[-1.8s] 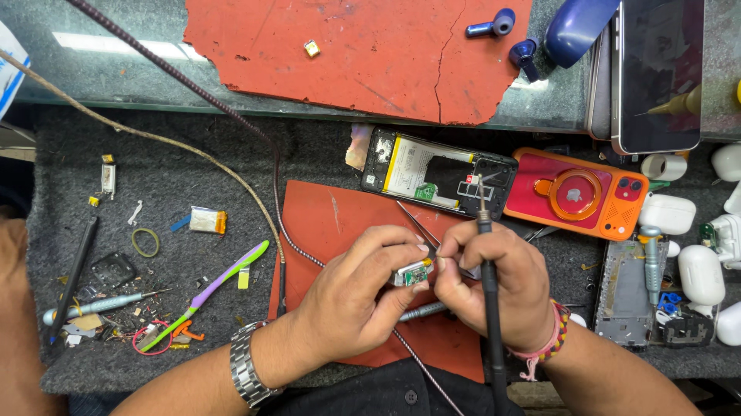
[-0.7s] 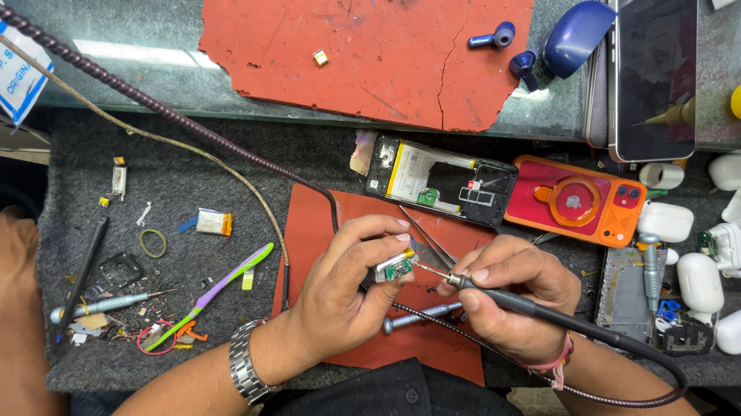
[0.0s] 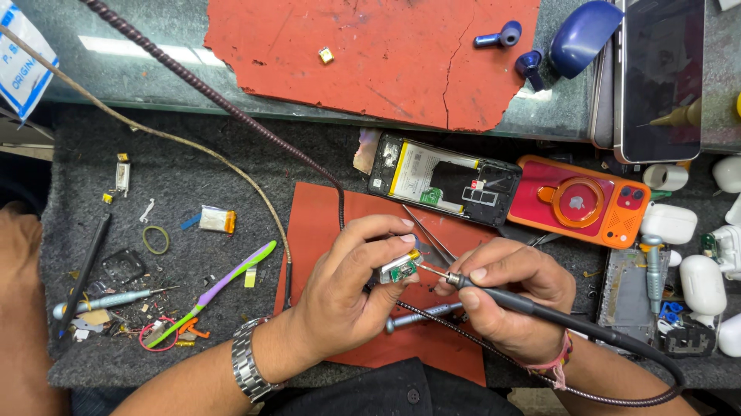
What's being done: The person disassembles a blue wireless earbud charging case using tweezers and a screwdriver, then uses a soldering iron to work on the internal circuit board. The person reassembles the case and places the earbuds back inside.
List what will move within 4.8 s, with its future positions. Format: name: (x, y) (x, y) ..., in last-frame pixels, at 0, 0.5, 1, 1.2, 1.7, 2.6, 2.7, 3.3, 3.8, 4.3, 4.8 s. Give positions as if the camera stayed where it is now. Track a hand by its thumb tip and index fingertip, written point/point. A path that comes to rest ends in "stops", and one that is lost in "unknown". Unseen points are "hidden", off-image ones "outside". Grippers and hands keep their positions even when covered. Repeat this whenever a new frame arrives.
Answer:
blue earbud case insert with battery and circuit board: (395, 268) (395, 268) (395, 270) (394, 269) (393, 269) (398, 277) (400, 279) (397, 270) (399, 271) (400, 268) (402, 252)
black corded soldering iron: (524, 307) (525, 306) (525, 308) (524, 307) (528, 310) (503, 308) (501, 309) (498, 306) (487, 306) (499, 294) (495, 300)
left hand: (413, 277)/(409, 242) (413, 277)/(409, 242) (411, 277)/(407, 243) (414, 277)/(408, 242) (413, 277)/(409, 241) (420, 301)/(406, 249) (422, 306)/(405, 251) (426, 300)/(403, 239) (426, 299)/(406, 236) (423, 295)/(405, 239) (416, 278)/(414, 233)
right hand: (466, 292)/(478, 276) (464, 293)/(477, 278) (464, 293)/(478, 280) (464, 293)/(478, 278) (475, 294)/(488, 280) (441, 286)/(464, 274) (439, 287)/(461, 275) (436, 275)/(460, 266) (430, 277)/(465, 275) (443, 274)/(473, 262) (439, 267)/(480, 264)

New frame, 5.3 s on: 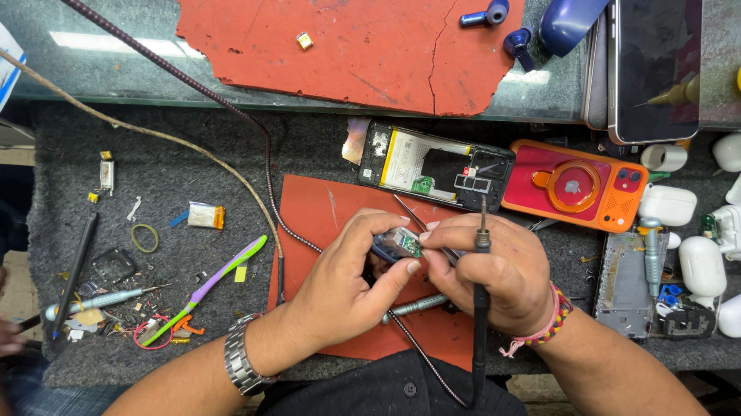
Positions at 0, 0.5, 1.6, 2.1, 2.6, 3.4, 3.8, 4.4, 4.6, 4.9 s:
blue earbud case insert with battery and circuit board: (396, 245) (397, 247) (397, 245) (398, 249) (380, 244) (385, 257) (385, 259) (387, 245) (385, 245) (374, 253)
black corded soldering iron: (480, 300) (479, 295) (482, 288) (493, 289) (533, 313) (516, 326) (510, 337) (525, 324) (531, 313) (527, 322)
left hand: (413, 267)/(404, 223) (413, 270)/(403, 228) (412, 267)/(403, 227) (409, 270)/(406, 232) (397, 258)/(383, 227) (403, 273)/(386, 238) (405, 271)/(386, 239) (393, 263)/(394, 232) (380, 254)/(391, 233) (396, 268)/(378, 239)
right hand: (424, 253)/(462, 261) (424, 253)/(463, 258) (432, 250)/(471, 255) (439, 254)/(483, 260) (499, 301)/(490, 279) (452, 300)/(486, 300) (443, 307)/(474, 311) (459, 295)/(492, 293) (472, 292)/(503, 286) (467, 291)/(498, 292)

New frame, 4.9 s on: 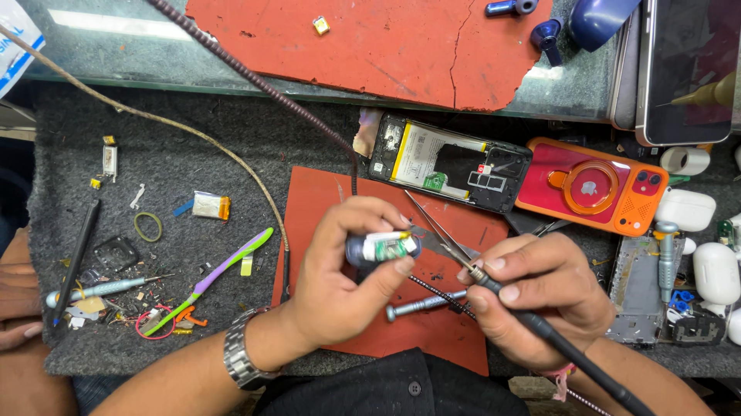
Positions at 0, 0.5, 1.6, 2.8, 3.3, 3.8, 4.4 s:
blue earbud case insert with battery and circuit board: (381, 248) (386, 270) (388, 270) (344, 192) (370, 182) (355, 212) (341, 211)
black corded soldering iron: (536, 325) (512, 351) (509, 348) (456, 256) (473, 243) (486, 266) (387, 307)
left hand: (403, 265)/(386, 235) (412, 280)/(388, 251) (413, 283)/(392, 255) (363, 200)/(343, 177) (385, 196)/(368, 170) (377, 208)/(342, 156) (383, 308)/(390, 290)
right hand: (475, 291)/(508, 293) (445, 316)/(476, 324) (443, 315)/(472, 319) (414, 240)/(413, 226) (423, 234)/(432, 226) (443, 221)/(467, 222) (425, 268)/(446, 250)

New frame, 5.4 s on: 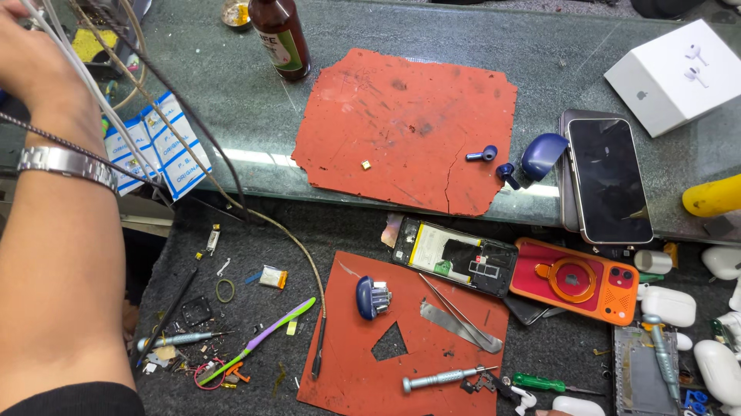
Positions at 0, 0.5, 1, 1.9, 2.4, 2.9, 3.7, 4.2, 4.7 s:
blue earbud case insert with battery and circuit board: (370, 297) (370, 297) (370, 297) (424, 306) (432, 331) (428, 349) (430, 388) (435, 376) (443, 344)
silver metal tweezers: (461, 317) (461, 317) (461, 317) (472, 319) (489, 326) (589, 351) outside (576, 412) (609, 389)
right hand: (532, 407)/(546, 398) (521, 412)/(532, 407) (513, 414)/(523, 409) (470, 338)/(477, 318) (485, 348)/(489, 339) (541, 348)/(547, 336) (503, 398)/(504, 378) (509, 387)/(508, 370) (547, 371)/(544, 360)

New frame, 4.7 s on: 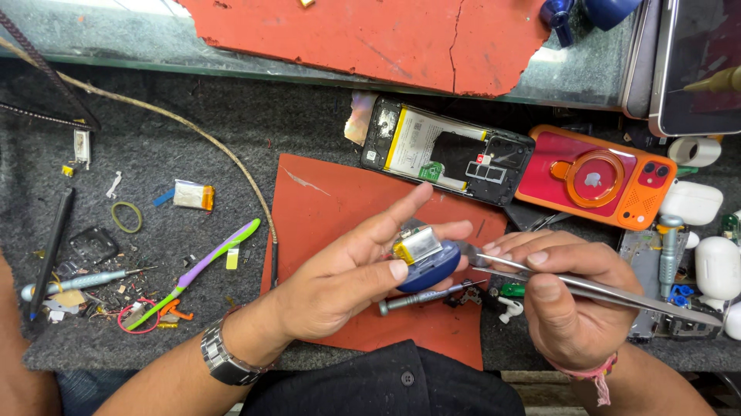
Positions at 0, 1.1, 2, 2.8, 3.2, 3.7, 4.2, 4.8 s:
blue earbud case insert with battery and circuit board: (424, 258) (425, 257) (424, 270) (419, 279) (418, 283) (418, 285) (414, 287) (403, 262)
silver metal tweezers: (596, 290) (613, 319) (500, 263) (502, 263) (503, 264) (502, 263) (498, 258) (500, 253)
left hand: (402, 264)/(432, 188) (425, 302)/(433, 224) (424, 293)/(444, 244) (429, 303)/(440, 246) (429, 305)/(440, 248) (430, 302)/(440, 251) (429, 306)/(435, 249) (420, 284)/(420, 231)
right hand: (540, 281)/(537, 269) (584, 317)/(534, 307) (452, 279)/(445, 258) (451, 282)/(441, 262) (452, 285)/(441, 263) (452, 284)/(441, 263) (452, 283)/(438, 263) (460, 262)/(450, 239)

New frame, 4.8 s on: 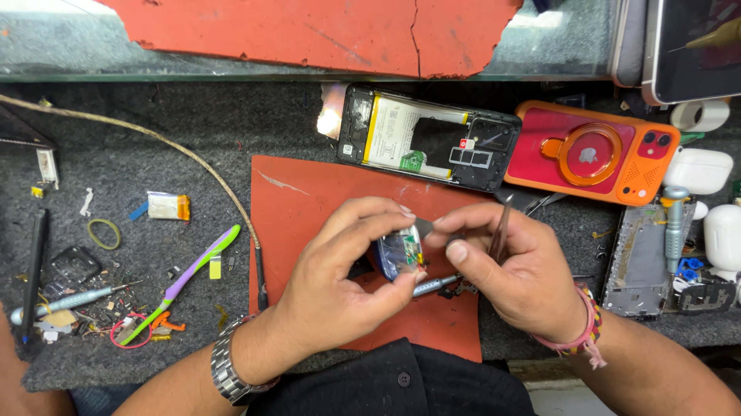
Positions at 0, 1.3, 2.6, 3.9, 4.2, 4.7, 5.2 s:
blue earbud case insert with battery and circuit board: (399, 252) (396, 247) (401, 249) (406, 244) (395, 249) (384, 247) (387, 254)
silver metal tweezers: (500, 235) (506, 243) (511, 279) (515, 305) (543, 274) (517, 275) (507, 273)
left hand: (415, 276)/(409, 222) (397, 260)/(410, 219) (390, 236)/(415, 219) (404, 257)/(407, 211) (372, 229)/(415, 217) (356, 215)/(417, 223) (377, 230)/(423, 236)
right hand: (455, 249)/(444, 227) (450, 250)/(455, 240) (454, 268)/(469, 255) (460, 279)/(471, 271) (478, 260)/(492, 246) (453, 268)/(469, 253) (442, 271)/(457, 255)

